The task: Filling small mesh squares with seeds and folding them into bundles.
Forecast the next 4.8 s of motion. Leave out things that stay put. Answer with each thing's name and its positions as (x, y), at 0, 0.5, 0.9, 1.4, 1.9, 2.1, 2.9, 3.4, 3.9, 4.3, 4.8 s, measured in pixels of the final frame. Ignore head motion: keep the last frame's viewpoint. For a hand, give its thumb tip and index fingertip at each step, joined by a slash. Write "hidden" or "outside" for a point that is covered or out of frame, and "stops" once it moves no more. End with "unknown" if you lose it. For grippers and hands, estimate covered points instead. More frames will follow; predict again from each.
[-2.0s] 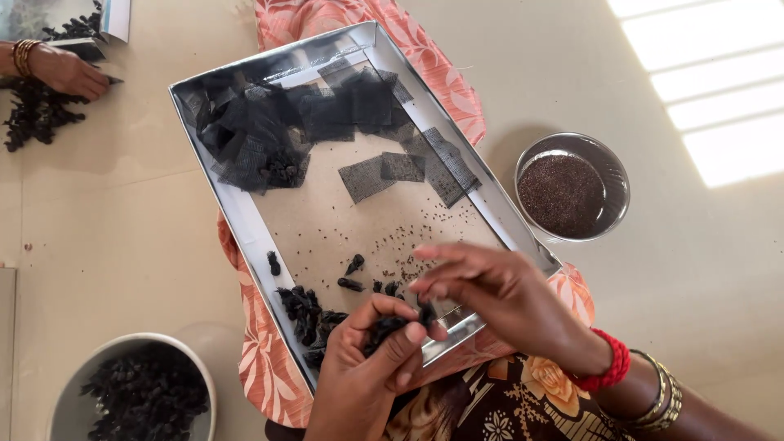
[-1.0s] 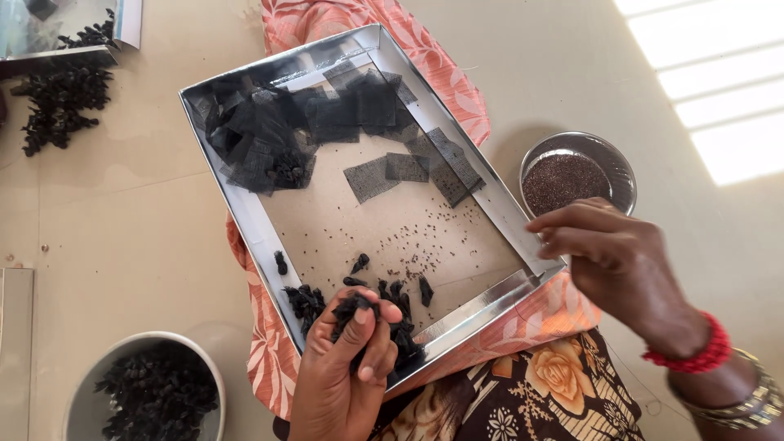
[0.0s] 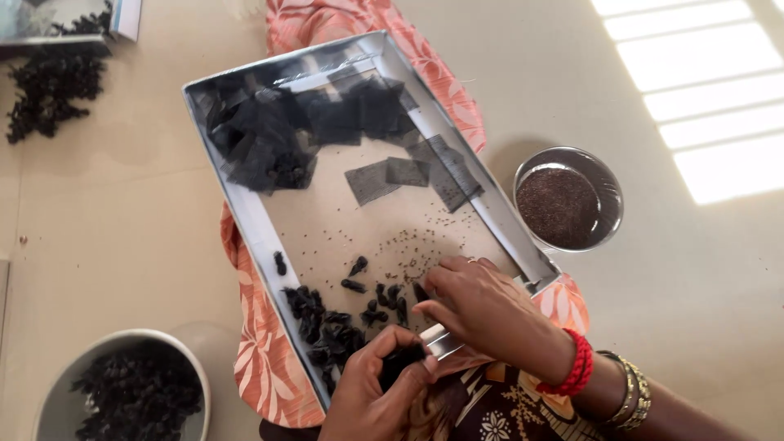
bunch of tied black mesh bundles: (401, 363) (367, 333) (377, 332) (371, 330) (378, 327) (368, 324) (374, 320) (372, 322) (378, 323) (379, 315) (384, 320)
small black mesh bundle: (420, 292) (407, 292) (404, 308) (404, 315) hidden hidden hidden hidden hidden hidden hidden
thin black thread: hidden hidden hidden hidden hidden hidden hidden (419, 322) (426, 321) (436, 317) (437, 314)
left hand: (430, 358)/(425, 361) (394, 316)/(398, 317) (407, 323)/(408, 314) (404, 322)/(401, 319) (405, 322)/(407, 311) (400, 318)/(401, 310) (398, 326)/(399, 316) (401, 328)/(400, 319) (406, 320)/(409, 310) (411, 319)/(410, 312) (412, 315)/(414, 302)
right hand: (421, 310)/(435, 294) (424, 299)/(419, 297) (424, 314)/(422, 307) (421, 325)/(414, 309) (429, 328)/(413, 316) (433, 337)/(414, 311) (457, 311)/(434, 289) (440, 323)/(429, 333) (453, 328)/(431, 335) (463, 317)/(451, 324) (449, 361)/(445, 365)

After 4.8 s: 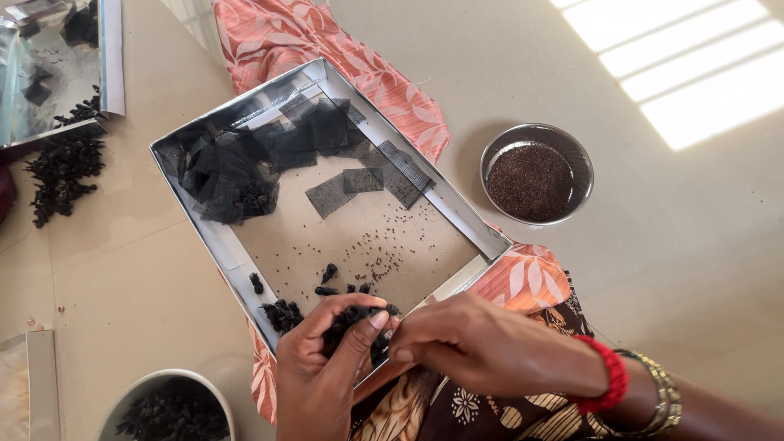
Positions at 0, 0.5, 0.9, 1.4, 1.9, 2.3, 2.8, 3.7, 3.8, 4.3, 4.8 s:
bunch of tied black mesh bundles: (352, 326) (370, 329) (351, 322) (374, 331) (360, 326) (364, 333) (342, 321) (359, 332) (362, 334) (366, 336) (346, 328)
left hand: (376, 317)/(380, 305) (387, 326)/(392, 320) (372, 318)/(377, 314) (390, 333)/(395, 327) (381, 320)/(383, 313) (385, 326)/(384, 321) (353, 313)/(364, 308) (379, 325)/(391, 321) (381, 326)/(393, 322) (388, 327)/(390, 326) (356, 323)/(369, 313)
right hand: (412, 355)/(411, 359) (424, 297)/(403, 292) (416, 309)/(409, 311) (430, 287)/(401, 288) (458, 328)/(446, 336) (414, 280)/(396, 287) (407, 327)/(363, 311) (495, 270)/(461, 244) (451, 328)/(402, 275) (414, 286)/(382, 255) (444, 336)/(377, 332)

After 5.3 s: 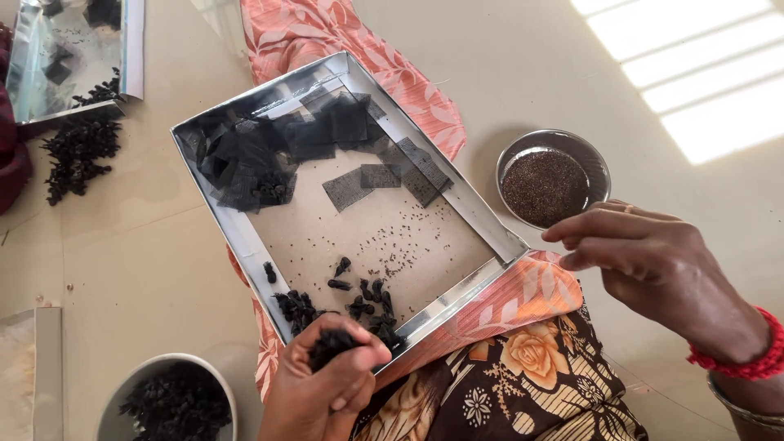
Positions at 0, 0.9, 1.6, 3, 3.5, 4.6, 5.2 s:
bunch of tied black mesh bundles: (333, 348) (374, 350) (340, 331) (345, 330) (354, 327) (369, 339) (366, 340)
small black mesh bundle: (343, 266) (330, 277) (352, 306) hidden hidden hidden hidden
left hand: (364, 347)/(363, 340) (397, 342)/(402, 347) (361, 315)/(365, 305) (375, 317)/(378, 315) (379, 322)/(383, 319) (392, 328)/(399, 326) (390, 328)/(395, 327)
right hand: (602, 255)/(573, 265) (345, 276)/(333, 268) (375, 300)/(368, 297) (406, 308)/(399, 312) (412, 297)/(388, 298) (435, 306)/(407, 304) (419, 286)/(398, 254)

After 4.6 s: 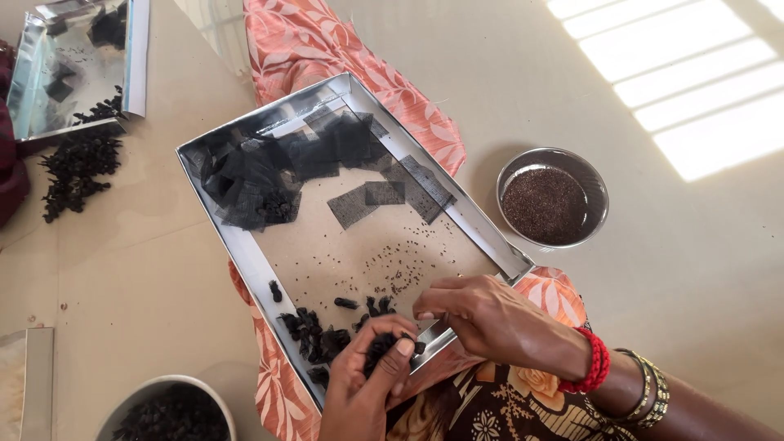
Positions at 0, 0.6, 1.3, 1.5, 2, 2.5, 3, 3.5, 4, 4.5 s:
bunch of tied black mesh bundles: (385, 350) (383, 351) (368, 339) (347, 342) (377, 351) (381, 352) (367, 329) (328, 348) (348, 344) (352, 345)
left hand: (408, 339)/(414, 337) (406, 339)/(411, 337) (387, 325)/(396, 319) (370, 327)/(376, 321) (406, 339)/(410, 335) (403, 339)/(408, 339) (380, 324)/(386, 318) (351, 333)/(356, 326) (368, 334)/(380, 331) (376, 330)/(378, 329)
right hand: (452, 316)/(424, 314) (436, 296)/(414, 264) (463, 328)/(419, 326) (550, 251)/(522, 265) (446, 338)/(400, 295) (436, 300)/(408, 247) (426, 359)/(373, 343) (557, 281)/(548, 297) (526, 272)/(494, 259) (475, 334)/(448, 316)

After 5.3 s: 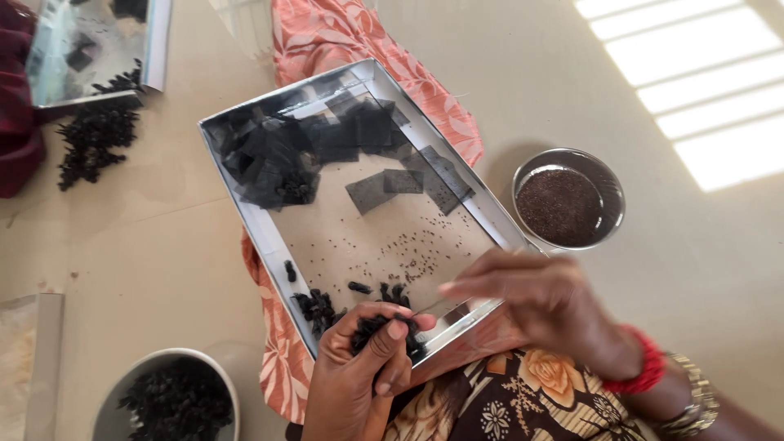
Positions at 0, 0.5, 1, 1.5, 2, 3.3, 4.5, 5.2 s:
bunch of tied black mesh bundles: (376, 331) (338, 345) (371, 365) (379, 356) (367, 337) (370, 336) (405, 323) (398, 327)
left hand: (394, 321)/(398, 314) (355, 342)/(361, 338) (406, 358)/(401, 358) (398, 340)/(404, 340) (383, 320)/(391, 316) (394, 319)/(393, 315) (425, 323)/(429, 315) (419, 323)/(423, 316)
right hand: (512, 309)/(452, 296) (586, 313)/(564, 315) (562, 272)/(535, 260) (400, 305)/(415, 296) (413, 288)/(417, 283) (412, 328)/(404, 313) (445, 308)/(439, 307) (446, 355)/(432, 355)

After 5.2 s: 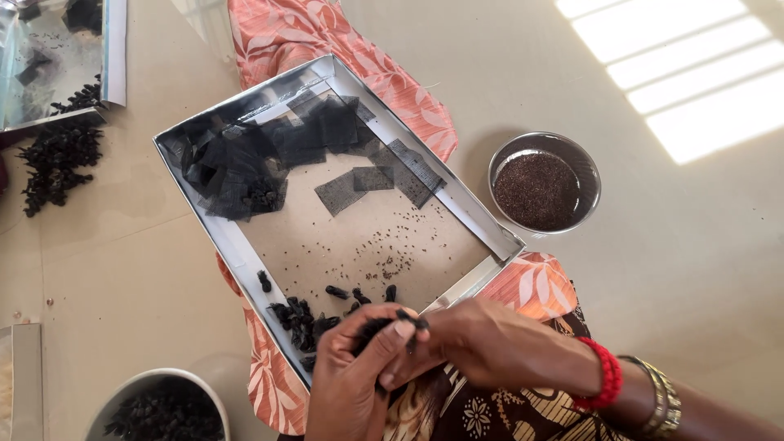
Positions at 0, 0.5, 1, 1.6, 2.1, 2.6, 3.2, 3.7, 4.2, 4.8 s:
bunch of tied black mesh bundles: (380, 330) (368, 330) (354, 324) (364, 328) (374, 338) (362, 330) (350, 341) (354, 346) (351, 341) (346, 335)
thin black thread: hidden hidden hidden hidden (412, 300) hidden hidden hidden (415, 317) hidden
left hand: (400, 325)/(405, 317) (391, 315)/(392, 315) (371, 308)/(377, 303) (387, 316)/(392, 305) (394, 325)/(394, 320) (374, 315)/(387, 308) (365, 330)/(376, 319) (382, 332)/(394, 327) (380, 331)/(379, 328) (364, 322)/(374, 311)
right hand: (431, 354)/(416, 356) (456, 333)/(447, 340) (423, 327)/(384, 293) (422, 330)/(392, 286) (431, 294)/(416, 222) (426, 341)/(378, 321) (509, 251)/(469, 261) (510, 274)/(480, 251) (466, 306)/(435, 263) (416, 358)/(359, 349)

